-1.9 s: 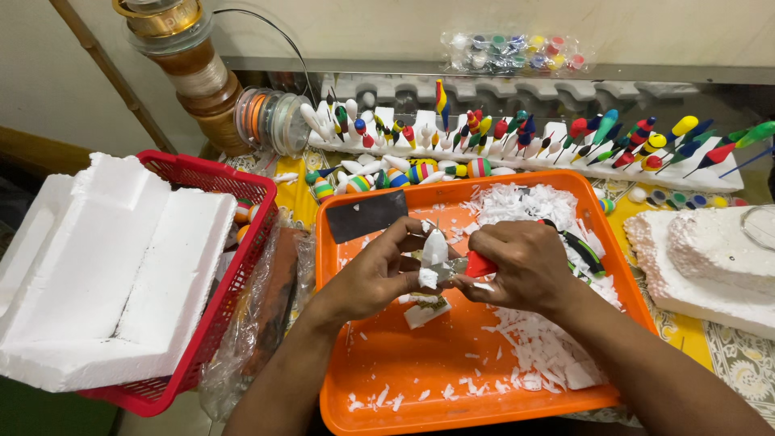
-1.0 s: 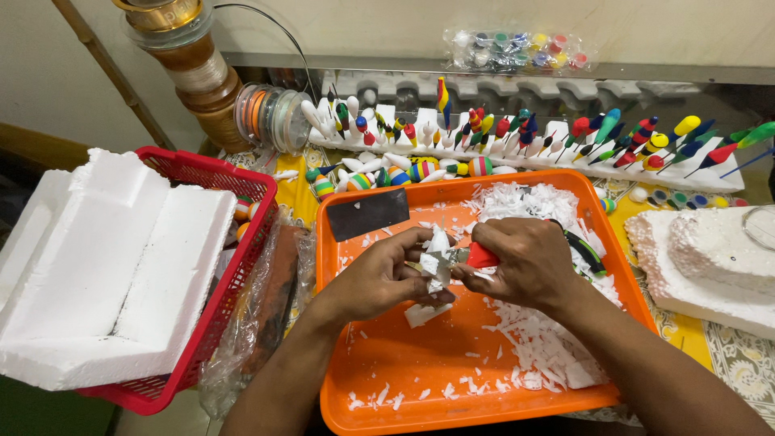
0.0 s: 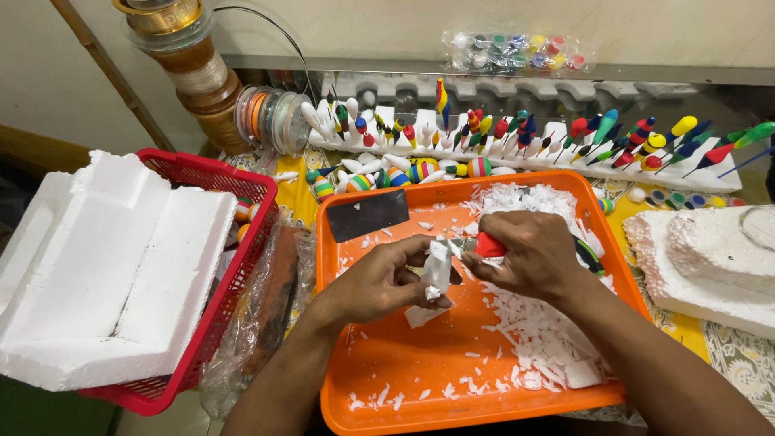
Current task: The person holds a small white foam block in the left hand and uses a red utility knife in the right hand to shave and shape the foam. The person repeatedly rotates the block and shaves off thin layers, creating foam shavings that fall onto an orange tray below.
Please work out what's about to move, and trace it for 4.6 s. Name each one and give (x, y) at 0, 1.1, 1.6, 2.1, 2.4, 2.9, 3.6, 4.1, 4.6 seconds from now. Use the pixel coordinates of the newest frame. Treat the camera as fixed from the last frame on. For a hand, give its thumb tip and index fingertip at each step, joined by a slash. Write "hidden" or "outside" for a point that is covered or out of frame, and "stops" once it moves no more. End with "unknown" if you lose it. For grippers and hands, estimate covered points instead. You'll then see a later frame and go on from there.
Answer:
small white foam block: (437, 264) (438, 247) (439, 249) (440, 252) (437, 259) (438, 250) (438, 254) stops
red utility knife: (483, 246) (470, 258) (478, 252) stops
left hand: (434, 289)/(455, 255) (433, 281)/(443, 231) (438, 283)/(444, 235) (433, 286)/(442, 238) (437, 286)/(444, 240) (436, 284)/(434, 232) (438, 286)/(444, 238) (434, 288)/(441, 244) (432, 286)/(434, 237)
right hand: (463, 257)/(489, 242) (446, 265)/(480, 252) (455, 262)/(485, 247) stops

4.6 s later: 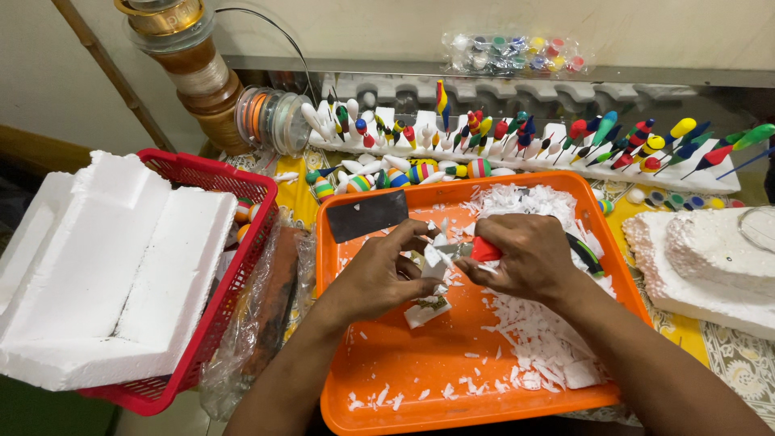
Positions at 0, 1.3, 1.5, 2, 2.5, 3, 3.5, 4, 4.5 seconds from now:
small white foam block: (436, 257) (437, 248) (436, 255) (436, 259) (439, 252) (440, 254) (439, 263) (429, 243) (444, 234)
red utility knife: (481, 249) (476, 254) (480, 247) (482, 247) (477, 253) (474, 258) (490, 242) (484, 246) (496, 239)
left hand: (431, 286)/(434, 237) (438, 280)/(442, 238) (436, 280)/(439, 237) (436, 287)/(442, 243) (437, 285)/(445, 246) (438, 284)/(449, 247) (436, 285)/(450, 248) (425, 255)/(423, 237) (410, 227)/(409, 231)
right hand: (458, 262)/(486, 247) (454, 264)/(486, 249) (458, 257)/(489, 242) (458, 258)/(489, 243) (455, 266)/(482, 250) (453, 269)/(481, 254) (467, 253)/(495, 241) (455, 269)/(460, 238) (469, 250)/(465, 227)

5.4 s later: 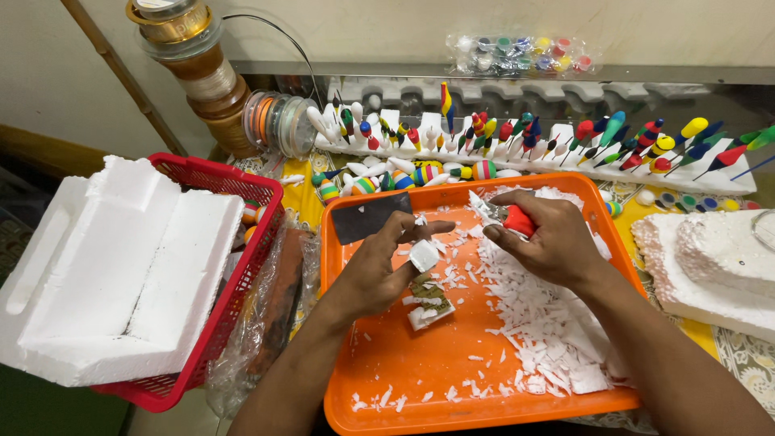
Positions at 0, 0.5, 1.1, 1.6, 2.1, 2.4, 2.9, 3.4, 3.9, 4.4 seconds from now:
small white foam block: (424, 256) (434, 246) (436, 246) (439, 251) (438, 255) (438, 259) (440, 264) (439, 247) stops
red utility knife: (513, 219) (488, 245) (473, 260) (473, 266) (482, 254) (482, 253) (495, 242) (484, 259) (473, 264) (474, 266)
left hand: (428, 258)/(426, 244) (441, 274)/(446, 224) (431, 262)/(443, 224) (432, 262)/(446, 233) (427, 267)/(442, 236) (429, 269)/(444, 241) (430, 272)/(445, 242) (430, 261)/(438, 221) (430, 260)/(440, 233) (428, 260)/(437, 234)
right hand: (487, 229)/(494, 201) (462, 258)/(470, 233) (449, 273)/(469, 253) (450, 278)/(475, 260) (458, 264)/(486, 248) (459, 266)/(483, 248) (472, 253)/(497, 244) (464, 275)/(485, 254) (450, 278)/(478, 257) (450, 279)/(476, 259)

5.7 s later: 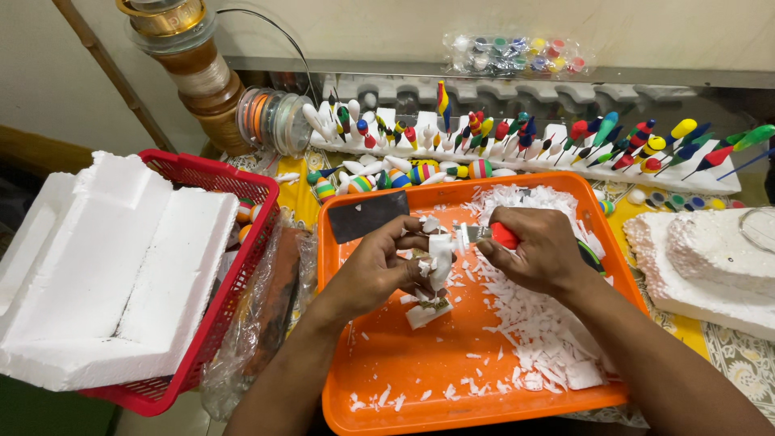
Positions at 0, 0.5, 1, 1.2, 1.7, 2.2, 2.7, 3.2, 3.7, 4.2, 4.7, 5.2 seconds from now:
small white foam block: (440, 259) (433, 241) (436, 241) (437, 244) (438, 247) (441, 255) (438, 247) (440, 251) (439, 253) (439, 260) (443, 250) (442, 248)
red utility knife: (496, 235) (486, 247) (474, 260) (471, 262) (479, 254) (478, 253) (474, 260) (473, 259) (478, 256) (493, 240) (484, 259) (487, 254)
left hand: (427, 264)/(435, 235) (430, 257)/(428, 216) (426, 255)/(428, 222) (427, 256)/(427, 227) (432, 263)/(432, 232) (430, 270)/(433, 241) (429, 264)/(432, 229) (426, 270)/(435, 235) (424, 274)/(436, 239) (423, 272)/(436, 239) (421, 262)/(437, 234) (428, 270)/(441, 227)
right hand: (479, 242)/(498, 240) (465, 257)/(486, 247) (452, 273)/(479, 255) (449, 273)/(480, 257) (457, 264)/(485, 248) (457, 263)/(482, 248) (454, 273)/(482, 255) (450, 271)/(481, 252) (456, 271)/(483, 251) (472, 249)/(498, 235) (460, 270)/(494, 250) (465, 267)/(494, 249)

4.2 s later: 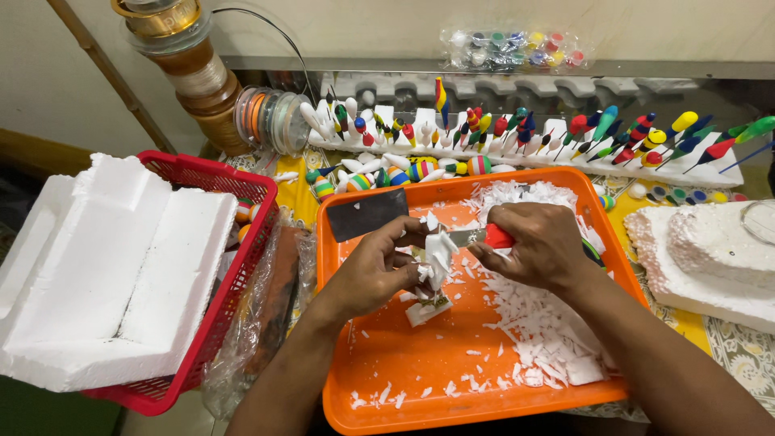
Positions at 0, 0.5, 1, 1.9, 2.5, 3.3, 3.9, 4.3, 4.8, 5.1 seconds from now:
red utility knife: (492, 237) (482, 257) (485, 251) (468, 265) (470, 262) (477, 251) (467, 268) (474, 260) (472, 259) (476, 253)
left hand: (421, 270)/(434, 237) (419, 260)/(435, 232) (425, 268)/(438, 225) (424, 249)/(430, 222) (426, 256)/(432, 233) (432, 264)/(440, 241) (425, 256)/(435, 229) (427, 257)/(436, 232) stops
right hand: (471, 247)/(496, 232) (459, 268)/(493, 247) (463, 264)/(492, 246) (444, 277)/(477, 259) (448, 276)/(480, 257) (457, 268)/(485, 247) (444, 283)/(474, 263) (452, 274)/(481, 253) (450, 272)/(481, 253) (454, 267)/(486, 248)

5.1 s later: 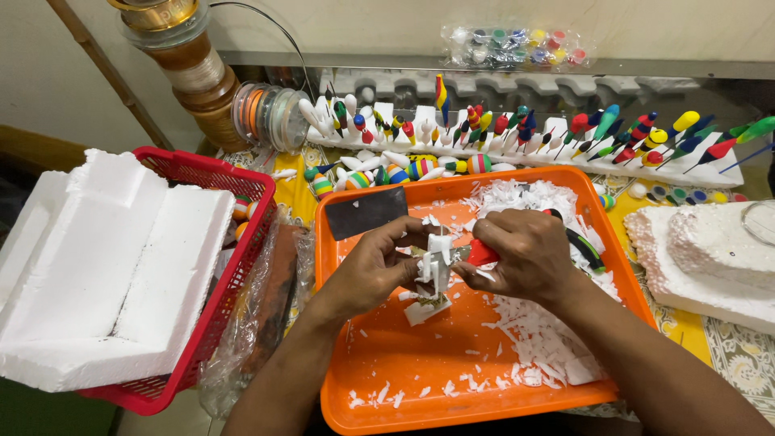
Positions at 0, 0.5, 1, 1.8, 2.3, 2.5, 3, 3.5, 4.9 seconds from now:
red utility knife: (477, 252) (484, 251) (481, 249) (487, 247) (468, 264) (477, 253) (473, 256) (493, 237) (478, 252)
left hand: (427, 260)/(439, 235) (428, 258)/(437, 229) (428, 277)/(439, 238) (434, 270)/(437, 223) (431, 267)/(434, 228) (434, 270)/(433, 234) (437, 276)/(438, 242) (436, 280)/(439, 240) (429, 268)/(430, 222)
right hand: (455, 267)/(486, 247) (463, 268)/(487, 246) (460, 262)/(488, 243) (469, 262)/(490, 243) (448, 277)/(476, 259) (457, 266)/(490, 251) (453, 268)/(483, 252) (475, 248)/(499, 231) (459, 267)/(486, 249)

